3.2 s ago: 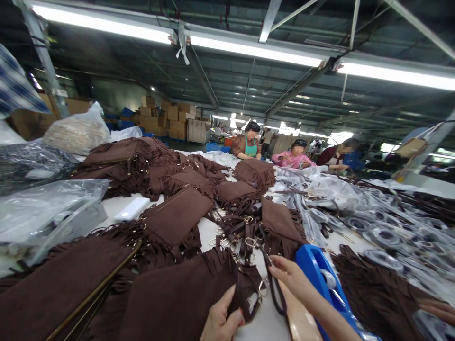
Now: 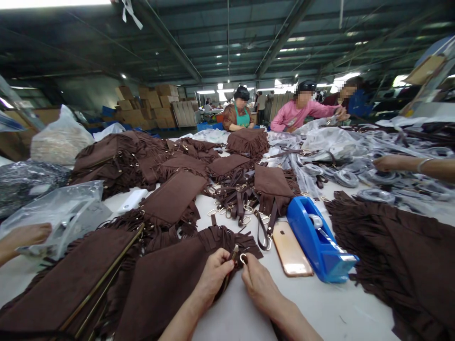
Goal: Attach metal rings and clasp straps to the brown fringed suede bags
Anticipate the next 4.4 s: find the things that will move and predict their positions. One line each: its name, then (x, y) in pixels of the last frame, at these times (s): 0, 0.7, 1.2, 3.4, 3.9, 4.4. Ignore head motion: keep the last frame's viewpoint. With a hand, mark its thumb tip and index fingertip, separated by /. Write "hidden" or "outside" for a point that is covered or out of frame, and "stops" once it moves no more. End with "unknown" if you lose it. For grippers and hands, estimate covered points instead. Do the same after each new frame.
brown fringed suede bag: (167, 282) (164, 288) (159, 292) outside (32, 289) (32, 289)
brown fringed suede bag: (175, 198) (175, 198) (175, 198) (175, 198) (175, 195) (206, 246)
brown strap with metal clasp: (243, 260) (236, 267) (237, 264) hidden hidden hidden
left hand: (234, 261)/(230, 264) (231, 264)/(228, 268) (230, 263)/(228, 268) (130, 243)/(124, 247) (159, 193)/(159, 196) (173, 282)/(190, 275)
right hand: (247, 266)/(241, 265) (246, 279)/(238, 272) (243, 274)/(237, 266) unknown

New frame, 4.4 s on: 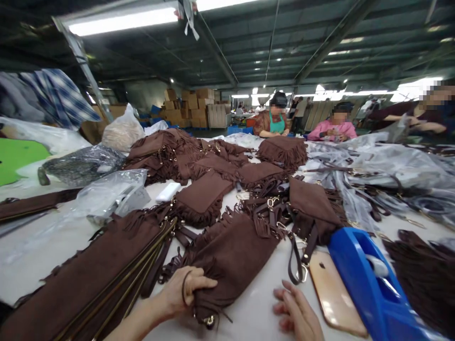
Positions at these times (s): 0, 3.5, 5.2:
brown fringed suede bag: (231, 258) (220, 266) (220, 266)
brown strap with metal clasp: (296, 262) (286, 322) hidden
left hand: (197, 288)/(214, 286) (275, 292)/(289, 314) unknown
right hand: (282, 290)/(279, 285) (284, 335)/(283, 303) (337, 271)/(327, 265)

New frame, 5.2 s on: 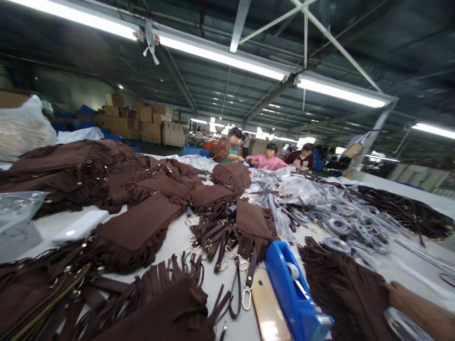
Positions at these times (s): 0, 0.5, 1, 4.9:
brown fringed suede bag: (156, 313) (156, 313) outside outside
brown fringed suede bag: (140, 224) (140, 224) (140, 224) (182, 276)
right hand: (270, 281)/(263, 278) (278, 280)/(269, 277) outside unknown

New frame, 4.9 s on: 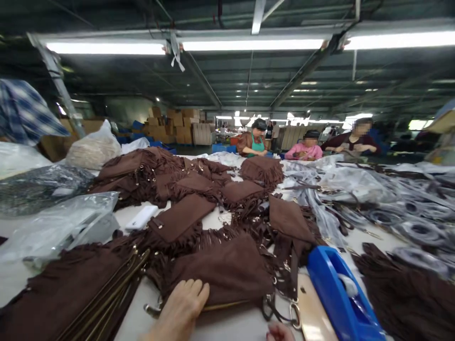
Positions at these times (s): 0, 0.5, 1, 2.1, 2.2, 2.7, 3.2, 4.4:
brown fringed suede bag: (220, 273) (217, 283) (197, 266) (187, 319) (187, 319) (187, 319) (187, 319) (184, 316)
brown strap with metal clasp: hidden hidden hidden (280, 329) (277, 339) outside outside outside
left hand: (191, 302)/(208, 289) (202, 320)/(206, 320) (191, 254)/(186, 244) (247, 332)/(252, 331) (261, 324)/(265, 336) outside outside outside

